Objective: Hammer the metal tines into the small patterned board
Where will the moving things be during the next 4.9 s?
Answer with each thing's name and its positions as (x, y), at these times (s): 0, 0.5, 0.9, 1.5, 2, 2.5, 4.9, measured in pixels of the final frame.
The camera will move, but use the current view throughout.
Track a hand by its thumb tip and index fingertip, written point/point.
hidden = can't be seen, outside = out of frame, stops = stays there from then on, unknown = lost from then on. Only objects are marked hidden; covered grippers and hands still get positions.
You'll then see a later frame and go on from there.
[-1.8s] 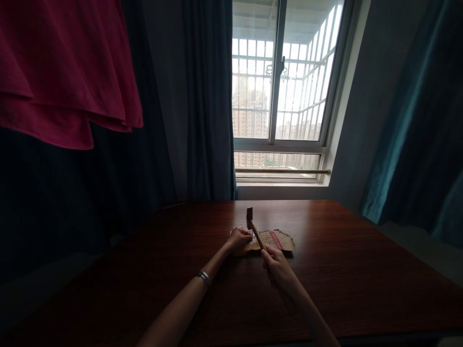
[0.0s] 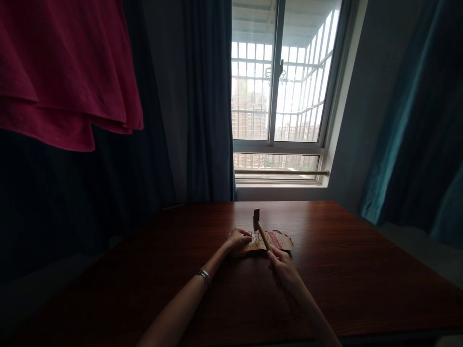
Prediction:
right hand: (267, 251)/(267, 256) (272, 253)/(269, 253) (272, 253)/(268, 254) (268, 251)/(266, 257) (268, 252)/(267, 258) (274, 253)/(270, 255) (266, 268)/(262, 248)

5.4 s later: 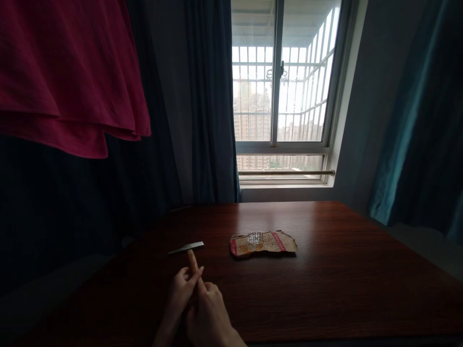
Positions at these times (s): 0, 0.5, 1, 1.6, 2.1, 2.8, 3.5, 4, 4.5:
wooden-handled hammer: (196, 275) (189, 280) (189, 282) (187, 276) stops
small patterned board with metal tines: (263, 244) (263, 244) (263, 244) (259, 244) (259, 243) (259, 242) (259, 241) (257, 243) (282, 235)
left hand: (205, 266)/(198, 272) (197, 269)/(189, 282) (197, 271)/(191, 276) (235, 259)/(234, 241) (247, 256)/(247, 242) (243, 254)/(247, 241) (241, 249)/(246, 241) (246, 252)/(248, 241) (250, 251)/(247, 237)
right hand: (198, 313)/(197, 276) (181, 326)/(187, 281) (183, 322)/(188, 293) (276, 250)/(278, 234) (275, 250)/(274, 236) (273, 252)/(274, 236) (272, 252)/(273, 237) (267, 251)/(267, 234) (281, 242)/(289, 236)

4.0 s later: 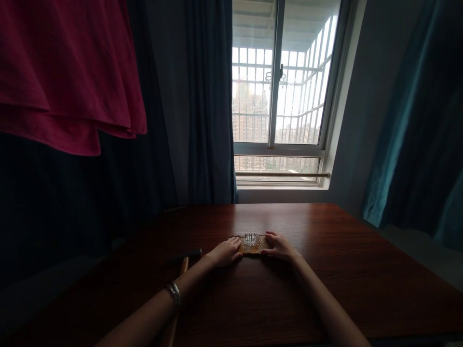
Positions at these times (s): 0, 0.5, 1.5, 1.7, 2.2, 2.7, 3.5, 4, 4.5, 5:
wooden-handled hammer: (182, 278) (182, 278) (182, 278) (182, 278) (182, 278) (182, 278) (173, 278) (156, 274) (156, 269) (158, 263)
small patterned board with metal tines: (254, 245) (279, 237) (348, 246) (351, 249) (351, 249) (351, 248) (307, 236) (232, 232) (216, 233) (215, 232)
left hand: (242, 254)/(244, 243) (246, 253)/(243, 239) (245, 254)/(243, 242) (245, 254)/(243, 242) (245, 255)/(243, 243) (204, 274)/(198, 262) (176, 274)/(177, 263) (166, 259)/(166, 254) (167, 250)/(164, 247) (203, 221)/(205, 220)
right hand: (263, 252)/(264, 236) (277, 244)/(285, 238) (342, 241)/(358, 242) (326, 245)/(340, 234) (296, 275)/(296, 259) (341, 254)/(358, 245) (309, 244)/(313, 237) (236, 243)/(238, 231) (222, 245)/(222, 231) (222, 244)/(223, 231)

